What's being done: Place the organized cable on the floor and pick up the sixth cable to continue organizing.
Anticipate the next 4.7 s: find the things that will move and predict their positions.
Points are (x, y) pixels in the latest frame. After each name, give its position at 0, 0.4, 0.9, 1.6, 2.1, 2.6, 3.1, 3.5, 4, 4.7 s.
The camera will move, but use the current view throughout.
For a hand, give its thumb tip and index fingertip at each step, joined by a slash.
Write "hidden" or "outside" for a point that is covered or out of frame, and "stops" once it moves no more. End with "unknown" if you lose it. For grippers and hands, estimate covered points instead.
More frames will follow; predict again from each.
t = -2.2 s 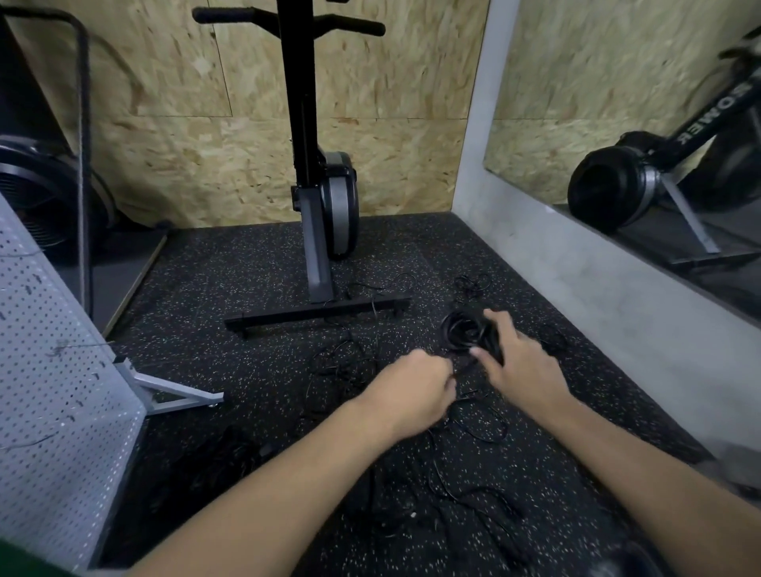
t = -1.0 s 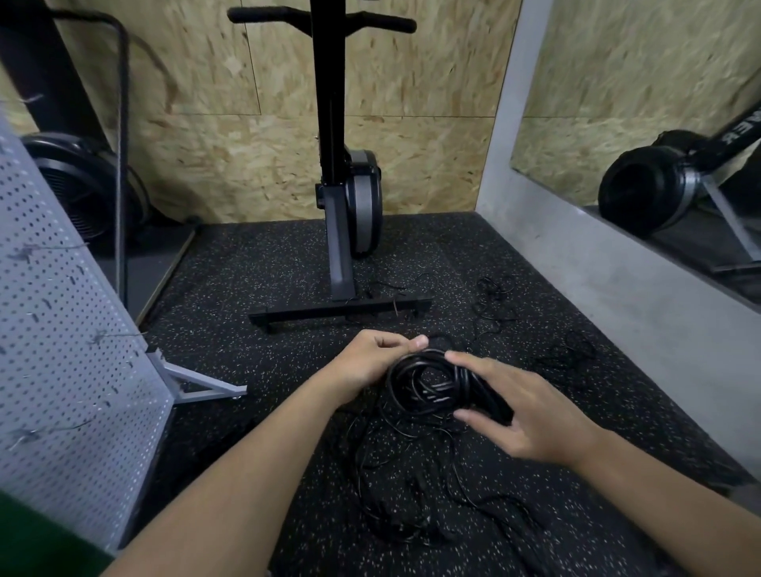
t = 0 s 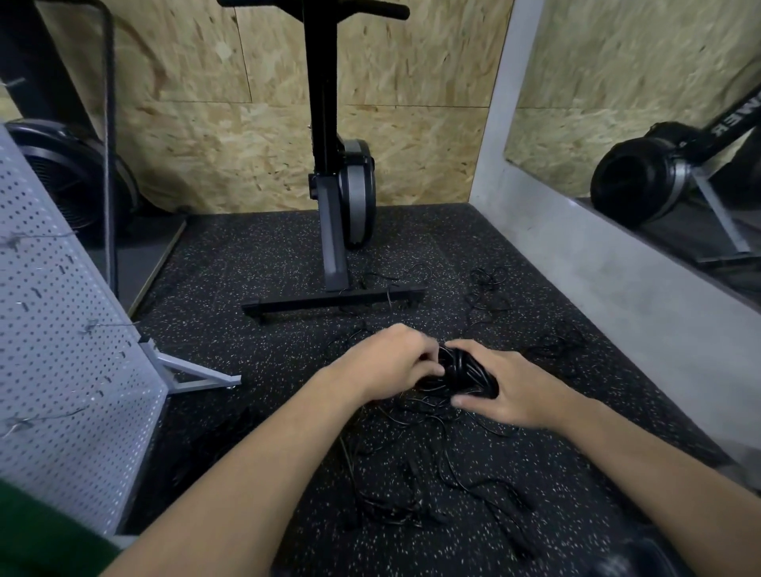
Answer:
coiled black power cable: (455, 371) (431, 388) (417, 397) (481, 306) (460, 364) (420, 382) (394, 388) (409, 318) (400, 359) (361, 386)
left hand: (440, 364)/(429, 370) (441, 364)/(405, 346) (411, 355)/(408, 351) (444, 364)/(440, 384) (456, 364)/(438, 362) (416, 351)/(411, 340) (384, 336)/(392, 356) (370, 352)/(382, 374) (388, 363)/(379, 359) (363, 355)/(350, 341)
right hand: (452, 396)/(444, 346) (433, 400)/(429, 374) (423, 416)/(409, 354) (474, 327)/(493, 285) (469, 386)/(453, 334) (443, 409)/(415, 343) (419, 405)/(387, 355) (420, 346)/(418, 295) (418, 379)/(397, 332) (387, 401)/(358, 350)

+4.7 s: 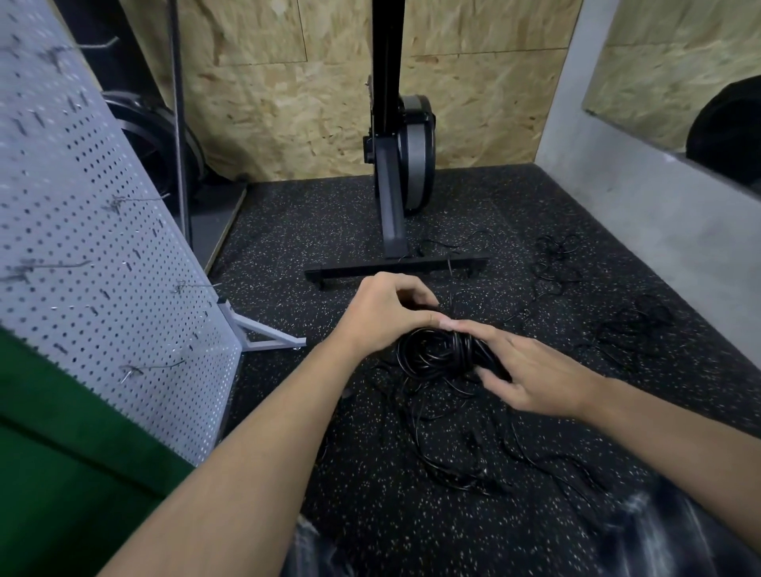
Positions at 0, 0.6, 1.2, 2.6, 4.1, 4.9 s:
coiled black power cable: (449, 355) (455, 338) (468, 325) (466, 315) (478, 292) (494, 300)
left hand: (452, 322)/(436, 307) (433, 299)/(438, 298) (465, 301)/(464, 310) (448, 312)/(444, 300) (463, 298)/(467, 284) (482, 310)/(480, 295)
right hand: (475, 371)/(448, 317) (477, 360)/(462, 305) (486, 347)/(473, 293) (480, 337)/(481, 279) (490, 320)/(499, 269) (508, 330)/(514, 276)

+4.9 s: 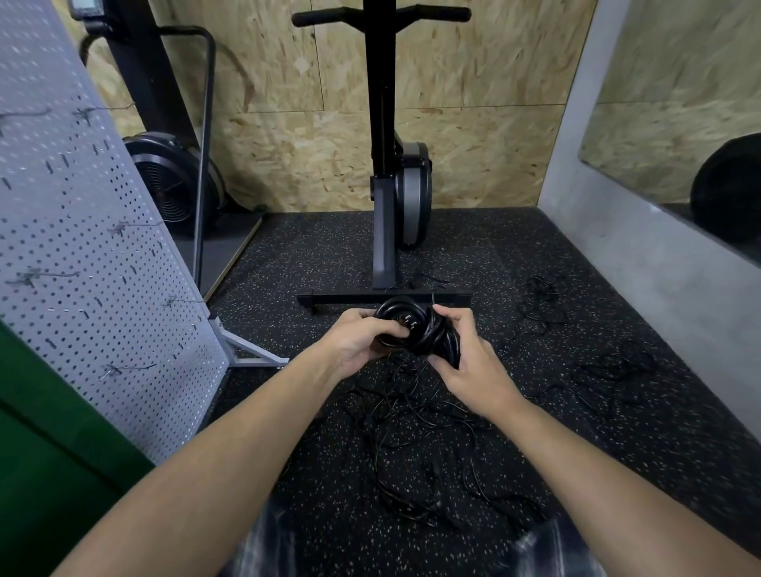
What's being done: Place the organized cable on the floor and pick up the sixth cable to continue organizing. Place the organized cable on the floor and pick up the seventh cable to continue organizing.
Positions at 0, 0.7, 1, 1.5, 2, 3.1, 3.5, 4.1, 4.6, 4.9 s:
coiled black power cable: (419, 328) (429, 331) (434, 342) (441, 340) (441, 342) (369, 375) (290, 373) (251, 387) (270, 400) (261, 400)
left hand: (408, 337)/(408, 323) (414, 339)/(420, 329) (420, 347)/(425, 336) (440, 348)/(432, 338) (428, 342)/(426, 337) (350, 399)/(363, 358) (268, 393)/(264, 372) (258, 401)/(232, 411) (282, 403)/(270, 385) (332, 417)/(335, 400)
right hand: (429, 357)/(435, 308) (441, 364)/(443, 314) (442, 374)/(443, 319) (449, 373)/(450, 319) (450, 374)/(451, 324) (379, 394)/(369, 352) (324, 402)/(331, 344) (305, 412)/(311, 372) (342, 428)/(350, 390) (387, 453)/(397, 413)

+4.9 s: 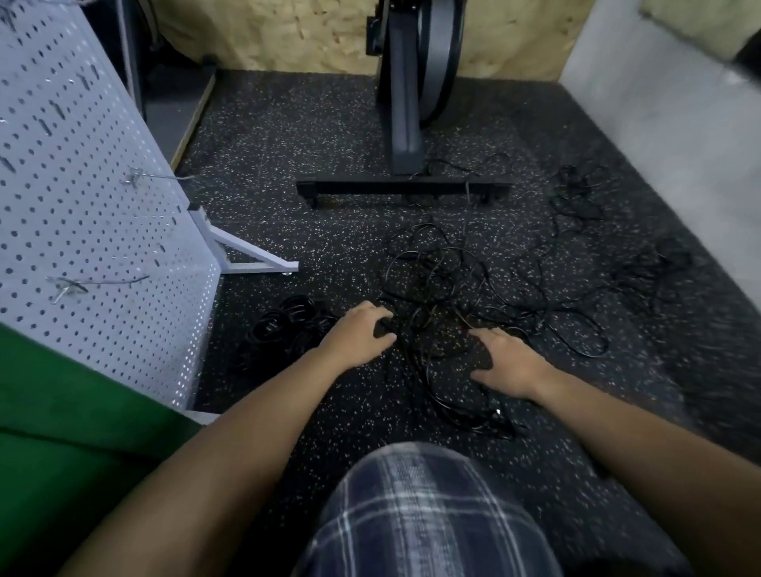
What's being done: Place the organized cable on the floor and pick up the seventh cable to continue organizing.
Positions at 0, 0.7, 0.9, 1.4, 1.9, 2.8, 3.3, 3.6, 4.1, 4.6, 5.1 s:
long black power cable: (461, 408) (461, 408) (497, 426) (512, 380) (602, 266) (715, 186) (639, 186) (638, 123) (684, 65) (686, 103) (719, 126)
left hand: (395, 334)/(390, 313) (479, 417)/(483, 407) (480, 418)/(486, 411) (497, 373)/(503, 375) (566, 255)/(596, 257) (659, 200)/(678, 206) (562, 228)/(562, 235) (603, 131)/(610, 136) (665, 68)/(678, 71) (694, 42)/(706, 21) (635, 218)/(649, 236)
right hand: (470, 373)/(470, 327) (530, 435)/(519, 406) (528, 448)/(518, 426) (545, 376)/(541, 370) (695, 238)/(683, 240) outside outside (719, 181)/(686, 180) (717, 172)/(691, 182) (648, 198)/(631, 194) (715, 144)/(690, 170)

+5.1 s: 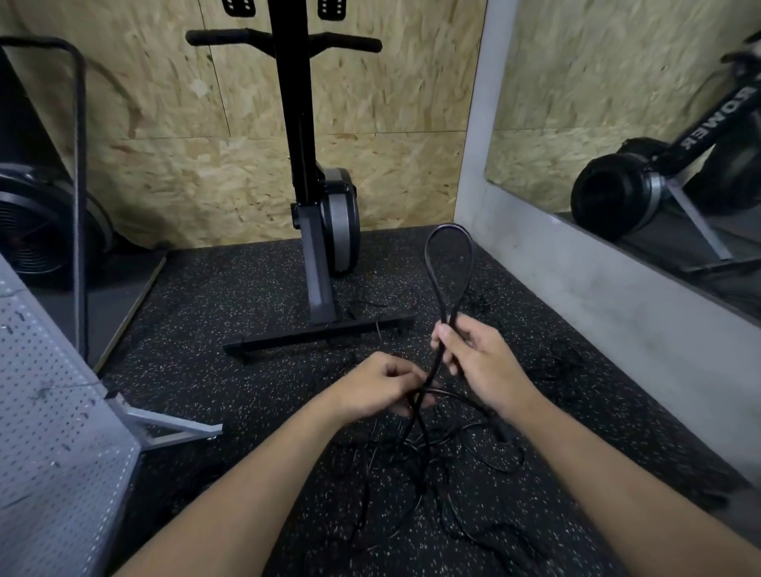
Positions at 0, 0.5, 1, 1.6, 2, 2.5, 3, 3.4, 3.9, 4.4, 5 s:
long black power cable: (447, 312) (468, 315) (470, 326) (413, 375) (414, 362) (422, 338) (407, 336) (390, 341) (420, 320) (447, 326) (405, 363)
left hand: (420, 377)/(435, 387) (409, 417)/(408, 422) (406, 374)/(415, 374) (411, 357)/(392, 348) (388, 372)/(381, 345) (390, 377)/(391, 370) (367, 327)/(380, 333) (362, 331)/(361, 335) (410, 407)/(420, 401) (398, 389)/(392, 396) (397, 351)/(392, 343)
right hand: (440, 328)/(432, 345) (463, 318)/(449, 337) (473, 335)/(456, 339) (422, 380)/(413, 403) (437, 374)/(428, 394) (444, 351)/(438, 371) (429, 363)/(415, 370) (402, 365)/(398, 380) (421, 335)/(408, 343) (456, 332)/(455, 353) (400, 384)/(402, 384)

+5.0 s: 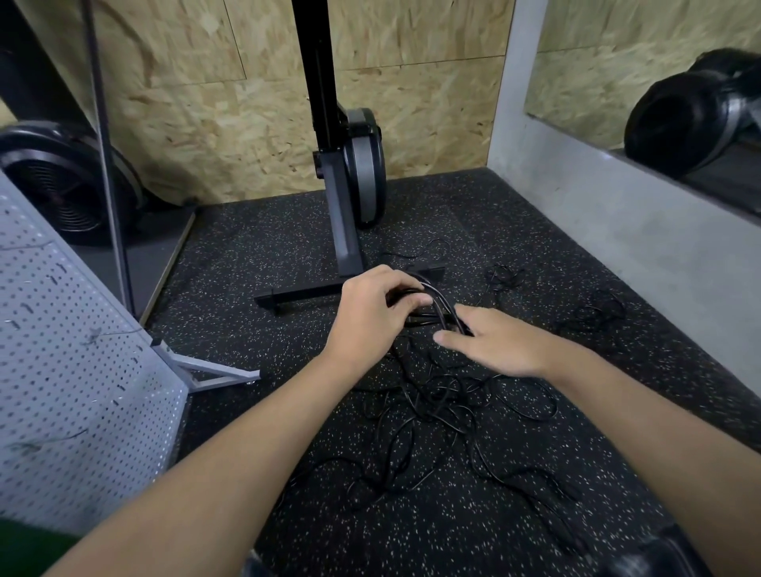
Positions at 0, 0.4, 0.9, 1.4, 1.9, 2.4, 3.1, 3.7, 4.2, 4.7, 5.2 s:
long black power cable: (435, 309) (436, 305) (448, 273) (435, 279) (468, 255) (489, 272) (425, 293) (435, 306) (449, 296) (446, 302) (438, 303)
left hand: (427, 297)/(422, 289) (392, 296)/(395, 290) (415, 302)/(425, 311) (409, 284)/(414, 285) (444, 362)/(456, 347) (433, 310)/(433, 313) (422, 293)/(412, 287) (421, 306)/(411, 269) (411, 285)/(414, 293) (411, 283)/(421, 290) (408, 289)/(413, 289)
right hand: (431, 331)/(433, 331) (452, 317)/(453, 336) (464, 290)/(458, 307) (443, 305)/(435, 316) (461, 267)/(449, 274) (491, 283)/(488, 299) (424, 307)/(425, 299) (442, 315)/(437, 326) (454, 311)/(456, 321) (448, 323)/(440, 321) (440, 326)/(433, 317)

